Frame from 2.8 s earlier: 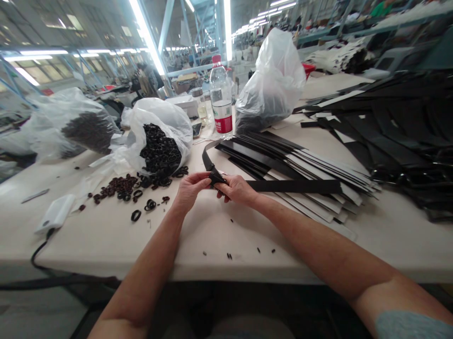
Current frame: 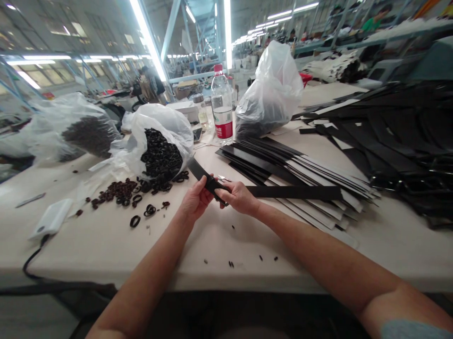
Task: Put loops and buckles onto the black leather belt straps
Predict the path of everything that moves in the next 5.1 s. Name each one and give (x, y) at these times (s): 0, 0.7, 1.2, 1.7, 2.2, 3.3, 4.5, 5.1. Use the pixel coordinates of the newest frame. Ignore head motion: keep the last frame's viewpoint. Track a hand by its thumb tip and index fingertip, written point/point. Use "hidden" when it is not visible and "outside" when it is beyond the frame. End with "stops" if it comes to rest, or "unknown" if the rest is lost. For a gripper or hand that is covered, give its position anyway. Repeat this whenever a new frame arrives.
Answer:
black leather belt strap: (198, 171) (197, 171) (191, 161) (207, 166) (241, 144) (380, 144) stops
black leather belt strap: (277, 192) (277, 192) (277, 192) (277, 192) (277, 192) (260, 192) (269, 204) (275, 205)
left hand: (205, 174)/(211, 175) (211, 179)/(213, 178) (214, 180)/(217, 177) (217, 184)/(222, 177) unknown
right hand: (216, 191)/(221, 200) (216, 189)/(217, 197) (214, 188)/(216, 196) (211, 186)/(220, 197) (237, 162)/(240, 170) (222, 193)/(227, 187) (215, 194)/(216, 183) (215, 190)/(219, 188)

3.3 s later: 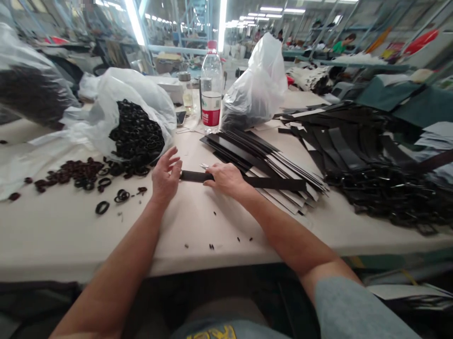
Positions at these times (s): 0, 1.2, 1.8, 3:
black leather belt strap: (244, 181) (253, 192) (257, 193) (267, 195)
small black belt loop: (181, 175) (181, 175) (181, 175) (182, 201)
left hand: (183, 161)/(177, 148) (194, 170)/(189, 171) (198, 173)/(196, 161) (186, 204)/(184, 208)
right hand: (206, 181)/(211, 175) (199, 181)/(200, 171) (199, 177)/(203, 176) (207, 176)/(209, 175)

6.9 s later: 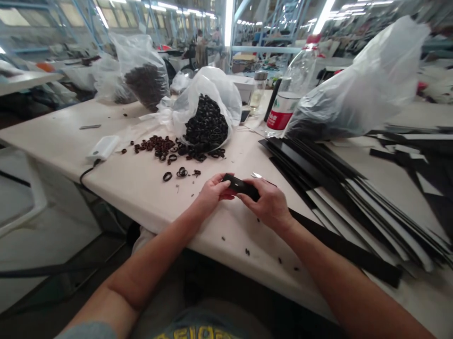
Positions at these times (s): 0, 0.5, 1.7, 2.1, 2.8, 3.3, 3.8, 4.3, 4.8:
black leather belt strap: (303, 223) (310, 224) (322, 232) (320, 231) (315, 228) (316, 228) (317, 231) (319, 233) (309, 228)
dark metal belt buckle: hidden hidden (222, 176) (222, 174) (222, 178) (226, 163) (246, 171) (257, 176) (256, 179)
left hand: (231, 182)/(232, 176) (224, 176)/(225, 171) (215, 173)/(215, 173) (223, 178)/(223, 173) (222, 177)/(221, 177) (225, 157)/(223, 159) (244, 163)/(238, 163) (256, 173)/(251, 175) (253, 172)/(247, 173)
right hand: (239, 192)/(242, 183) (247, 190)/(249, 189) (249, 187)/(252, 185) (249, 188)/(252, 185) (248, 188)/(253, 183) (251, 186)/(253, 185) (255, 182)/(254, 184) (258, 180)/(254, 182) (257, 185)/(252, 185)

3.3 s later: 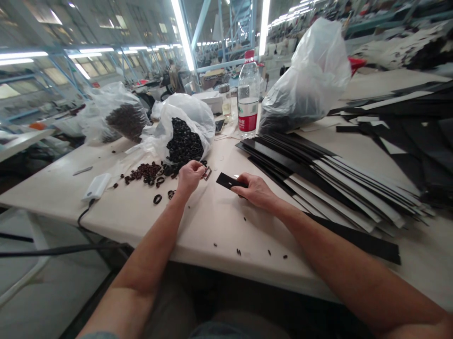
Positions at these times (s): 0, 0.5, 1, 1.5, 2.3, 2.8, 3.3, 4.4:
black leather belt strap: (297, 213) (298, 215) (299, 216) (289, 214) (288, 213) (285, 214) (294, 215) (303, 206)
dark metal belt buckle: (206, 173) (223, 176) (235, 178) (234, 182) (234, 179) (233, 185) stops
left hand: (204, 168)/(204, 170) (218, 170)/(216, 171) (232, 175)/(229, 178) (229, 176)/(226, 178) (226, 174)/(224, 175) (227, 181)/(225, 178) (227, 183)/(227, 182) (235, 189)/(236, 185)

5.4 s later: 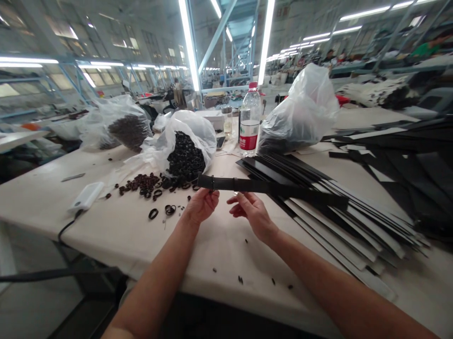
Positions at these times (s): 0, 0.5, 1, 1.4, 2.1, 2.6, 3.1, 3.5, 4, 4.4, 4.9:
black leather belt strap: (273, 189) (246, 177) (242, 176) (243, 173) (237, 173) (230, 175) (234, 174) stops
small black belt loop: (234, 185) (243, 182) (241, 179) (243, 179) (238, 180) (232, 183) stops
dark metal belt buckle: (212, 183) (239, 202) (236, 195) hidden hidden hidden hidden hidden hidden hidden hidden
small black belt loop: hidden hidden hidden hidden (202, 181) (216, 182) (230, 189) (229, 191) (230, 189) stops
left hand: (216, 184)/(212, 184) (244, 207)/(241, 205) (240, 201)/(239, 198) (246, 201)/(245, 204) (200, 187)/(200, 188) (215, 186)/(212, 188) (228, 191)/(225, 193) (230, 195)/(227, 186) (229, 189)/(221, 189) (231, 190)/(229, 190) (231, 190)/(227, 186)
right hand: (236, 192)/(233, 195) (249, 183)/(247, 183) (234, 202)/(230, 198) (239, 191)/(232, 194) (236, 193)/(235, 197) (231, 198)/(230, 202) stops

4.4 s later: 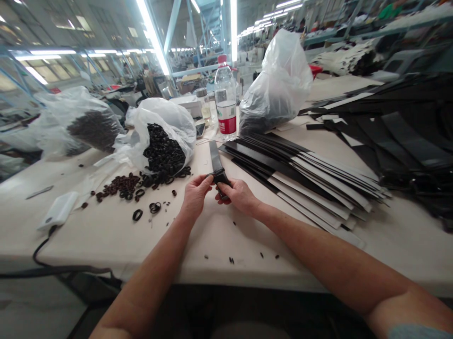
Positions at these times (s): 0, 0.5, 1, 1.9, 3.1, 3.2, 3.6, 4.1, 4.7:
black leather belt strap: (215, 160) (215, 160) (214, 161) (206, 167) (213, 163) (213, 163) (211, 162) (208, 163) (199, 175)
left hand: (213, 177)/(212, 178) (212, 177)/(209, 174) (210, 174)/(213, 176) (213, 185)/(212, 179) (222, 191)/(221, 190) (222, 190)/(222, 188) (220, 185)/(215, 186) (220, 182)/(215, 190) (204, 173)/(212, 173)

